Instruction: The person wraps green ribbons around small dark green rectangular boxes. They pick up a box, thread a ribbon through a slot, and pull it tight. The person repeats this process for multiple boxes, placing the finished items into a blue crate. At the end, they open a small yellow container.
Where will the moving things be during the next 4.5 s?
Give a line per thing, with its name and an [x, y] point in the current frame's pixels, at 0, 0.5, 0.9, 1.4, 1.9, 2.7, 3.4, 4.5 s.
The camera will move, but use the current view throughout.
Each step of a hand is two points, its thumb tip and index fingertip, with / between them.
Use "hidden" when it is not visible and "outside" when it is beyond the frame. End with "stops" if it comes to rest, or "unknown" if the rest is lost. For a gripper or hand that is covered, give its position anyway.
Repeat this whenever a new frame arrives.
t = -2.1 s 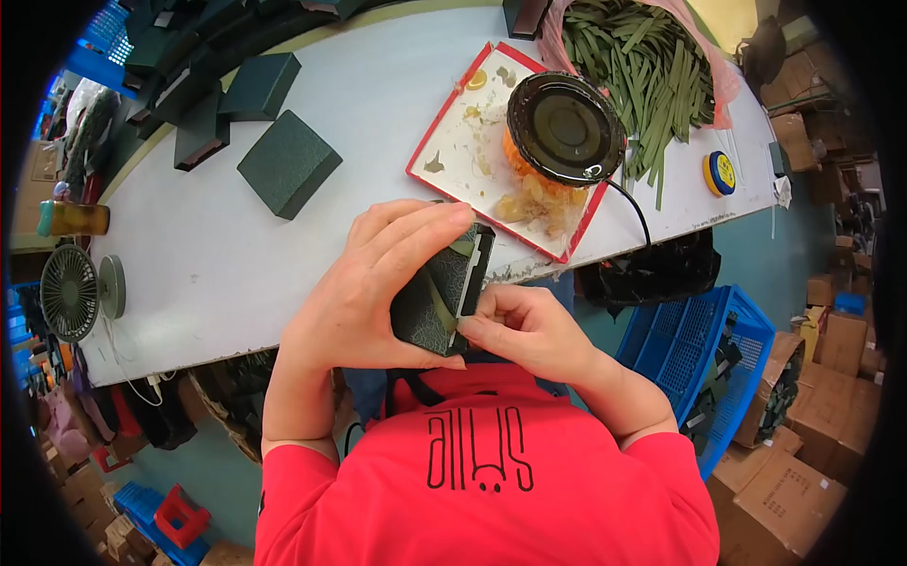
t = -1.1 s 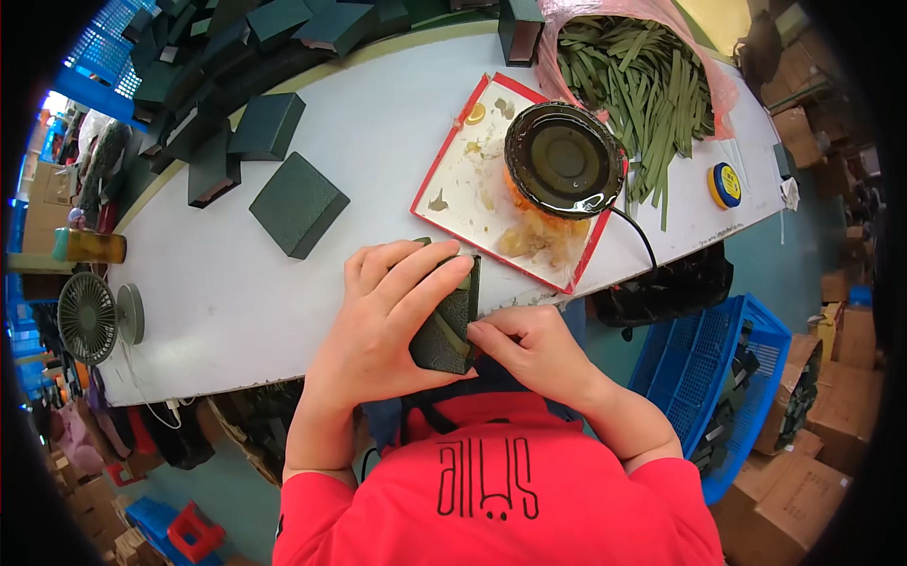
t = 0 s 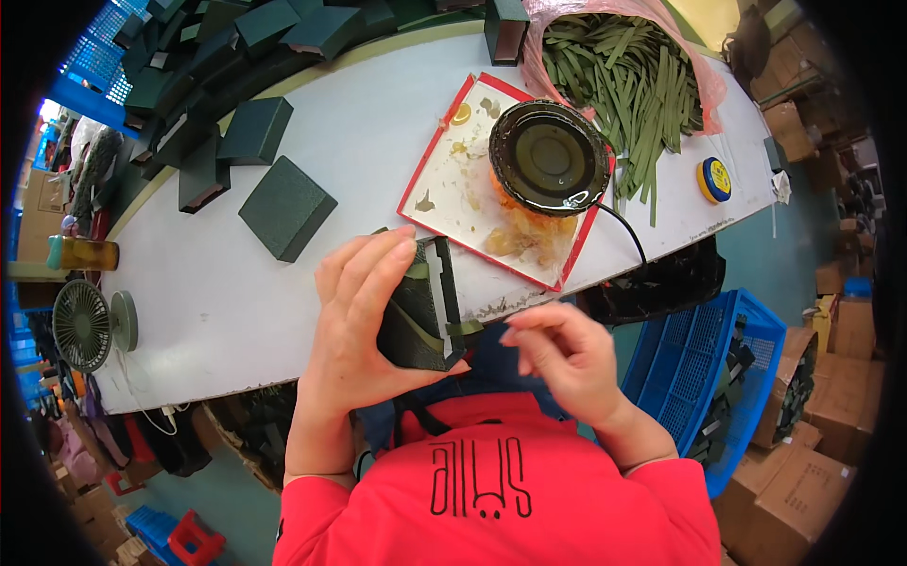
dark green box: [419, 306] [433, 326] [418, 309] [419, 318] [447, 316] [402, 348] [432, 347] [448, 353]
olive green ribbon: [466, 328] [476, 357] [471, 333] [472, 342] [498, 334] [536, 321] [525, 306] [482, 383]
left hand: [457, 358]/[408, 240] [461, 374]/[443, 275] [458, 361]/[414, 254] [455, 369]/[415, 257] [478, 361]/[459, 271] [427, 402]/[402, 292] [448, 398]/[446, 290] [465, 408]/[464, 282]
right hand: [521, 339]/[514, 323] [464, 364]/[462, 346] [578, 278]/[568, 282] [613, 304]/[618, 288] [520, 326]/[507, 313] [603, 284]/[579, 261] [584, 218]/[571, 229] [490, 329]/[497, 341]

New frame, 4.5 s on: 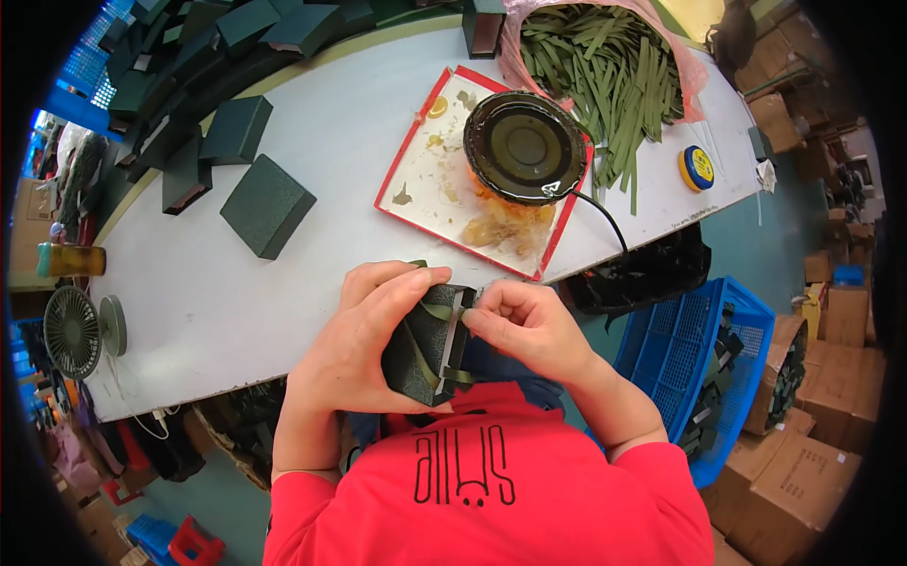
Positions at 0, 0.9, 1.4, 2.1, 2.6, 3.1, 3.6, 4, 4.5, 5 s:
dark green box: [427, 344] [417, 340] [435, 353] [354, 335] [430, 348] [427, 340] [423, 334] [430, 336] [401, 333] [200, 331]
olive green ribbon: [462, 374] [485, 341] [478, 360] [446, 332] [467, 368] [481, 353] [486, 335] [465, 352] [480, 331] [218, 260]
left hand: [447, 400]/[439, 272] [434, 392]/[436, 288] [440, 396]/[465, 313] [395, 390]/[357, 278] [429, 388]/[456, 310] [432, 383]/[453, 299] [432, 375]/[448, 294] [434, 380]/[457, 298] [417, 381]/[405, 285] [219, 334]/[191, 303]
right hand: [470, 320]/[477, 331] [522, 278]/[502, 280] [462, 325]/[476, 321] [583, 247]/[574, 248] [456, 314]/[474, 319] [475, 309]/[483, 307] [484, 298]/[489, 289] [458, 304]/[468, 297] [544, 259]/[547, 268] [656, 215]/[652, 212]

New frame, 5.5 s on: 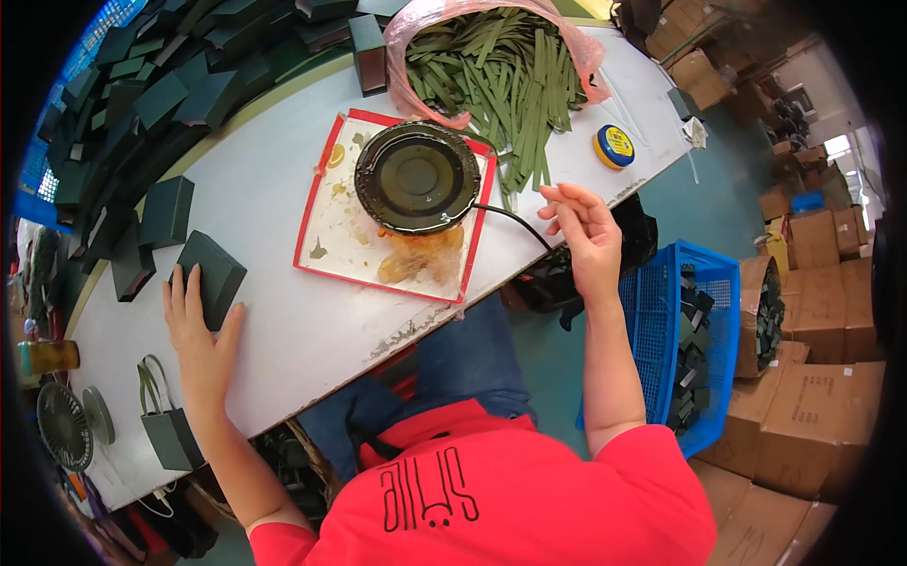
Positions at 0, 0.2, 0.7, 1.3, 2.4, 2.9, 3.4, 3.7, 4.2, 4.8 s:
dark green box: [211, 277] [211, 277] [211, 277] [211, 277] [211, 277] [211, 277] [211, 277] [211, 277] [237, 288] [234, 289]
olive green ribbon: [544, 166] [544, 166] [544, 166] [544, 166] [544, 166] [544, 166] [544, 166] [549, 197] [556, 264] [517, 267]
left hand: [222, 307]/[194, 273] [264, 310]/[250, 286] [502, 386]/[527, 366] [493, 368]/[505, 353] [498, 385]/[500, 374] [493, 388]/[493, 386] [446, 381]/[445, 369] [267, 298]/[225, 261] [243, 321]/[196, 271] [227, 338]/[224, 349]
right hand: [563, 207]/[558, 187] [586, 307]/[542, 219] [498, 381]/[480, 331] [511, 371]/[476, 335] [493, 380]/[471, 344] [492, 397]/[479, 369] [579, 211]/[570, 198] [565, 203]/[566, 196] [557, 268]/[547, 257] [520, 269]/[515, 265]

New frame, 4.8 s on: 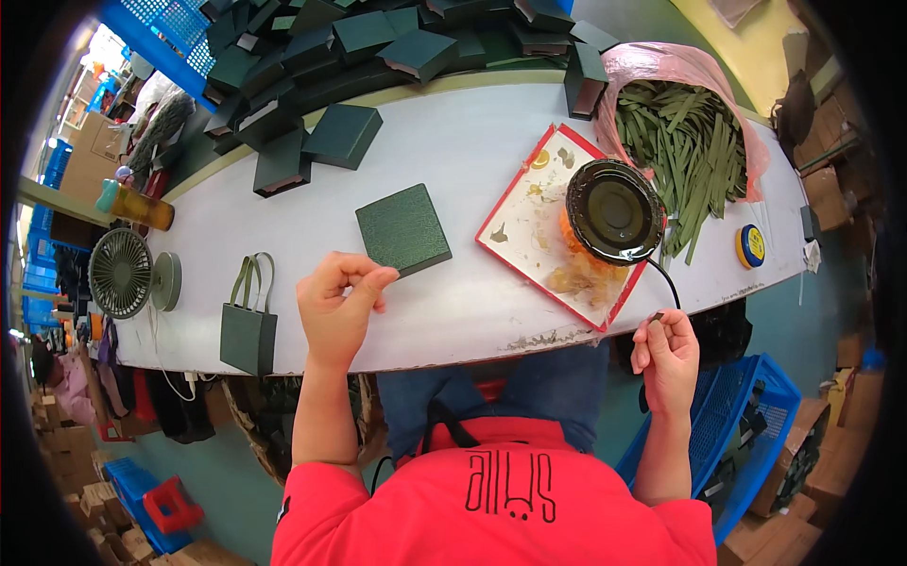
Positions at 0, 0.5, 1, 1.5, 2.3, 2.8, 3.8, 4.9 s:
dark green box: [402, 232] [402, 231] [431, 272] [499, 361] [510, 356] [499, 355] [490, 375] [503, 370]
olive green ribbon: [656, 317] [651, 310] [636, 319] [547, 401] [524, 402] [511, 403] stops
left hand: [375, 273]/[366, 281] [408, 284]/[349, 194] [433, 333]/[372, 221] [466, 412]/[478, 298] [482, 376]/[476, 318] [477, 349]/[475, 309] [466, 343]/[474, 337] [509, 376]/[504, 345]
right hand: [656, 320]/[652, 316] [649, 315]/[647, 313] [634, 324]/[635, 325] [548, 398]/[546, 394] [520, 389]/[528, 378] [514, 403]/[517, 395] [517, 407]/[517, 398] [522, 405]/[519, 397]

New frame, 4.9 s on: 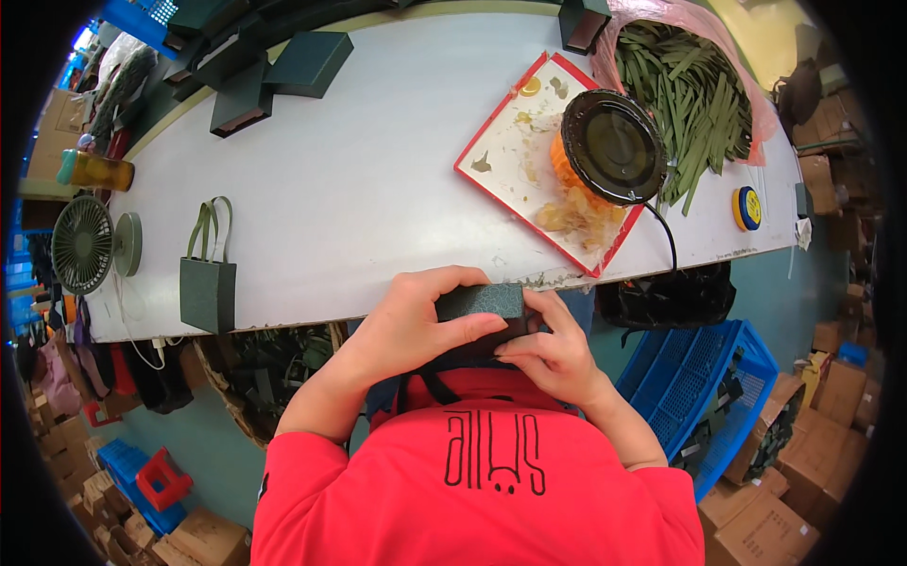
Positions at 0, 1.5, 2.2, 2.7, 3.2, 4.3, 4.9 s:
dark green box: [486, 317] [482, 370] [500, 351] [516, 298] [457, 254] hidden [455, 249]
olive green ribbon: [497, 357] [511, 365] [542, 340] [560, 295] [577, 291] [639, 204] [660, 209]
left hand: [493, 325]/[487, 289] [469, 335]/[480, 321] [427, 391]/[467, 284] [510, 403]/[475, 218] [459, 303]/[444, 182] unknown
right hand: [505, 356]/[503, 348] [516, 372]/[512, 362] [539, 348]/[537, 338] [555, 297]/[543, 291] [584, 294]/[580, 288] [640, 206]/[637, 219] [662, 221]/[657, 227]

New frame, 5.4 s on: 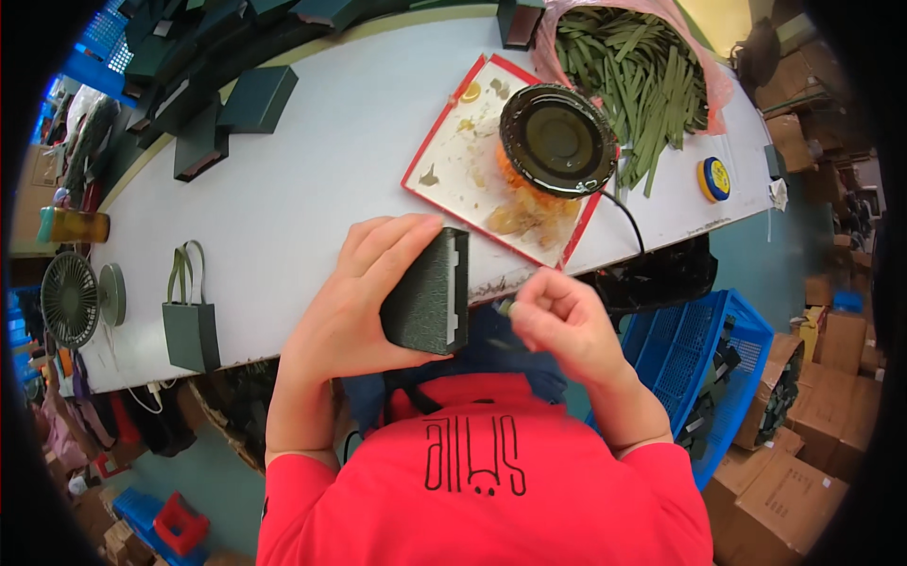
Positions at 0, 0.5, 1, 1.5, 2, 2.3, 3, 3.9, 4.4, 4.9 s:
dark green box: [427, 291] [436, 309] [451, 322] [445, 313] [411, 279] [420, 293] [436, 295] [412, 318] [429, 314] [447, 320]
olive green ribbon: [505, 307] [469, 349] [484, 349] [475, 343] [458, 305] [471, 318] [476, 315] [543, 306] [540, 297] [542, 285]
left hand: [434, 338]/[438, 221] [437, 353]/[460, 239] [444, 351]/[475, 263] [440, 347]/[468, 255] [416, 324]/[416, 215] [424, 326]/[431, 228] [430, 330]/[449, 243] [413, 355]/[417, 265] [430, 353]/[437, 264] [439, 359]/[463, 269]
right hand: [518, 307]/[523, 310] [468, 345]/[487, 350] [466, 348]/[474, 358] [453, 334]/[465, 355] [591, 294]/[573, 280] [534, 311]/[529, 326] [475, 318]/[472, 310] [606, 275]/[587, 253] [608, 226]/[588, 231] [587, 196]/[574, 214]

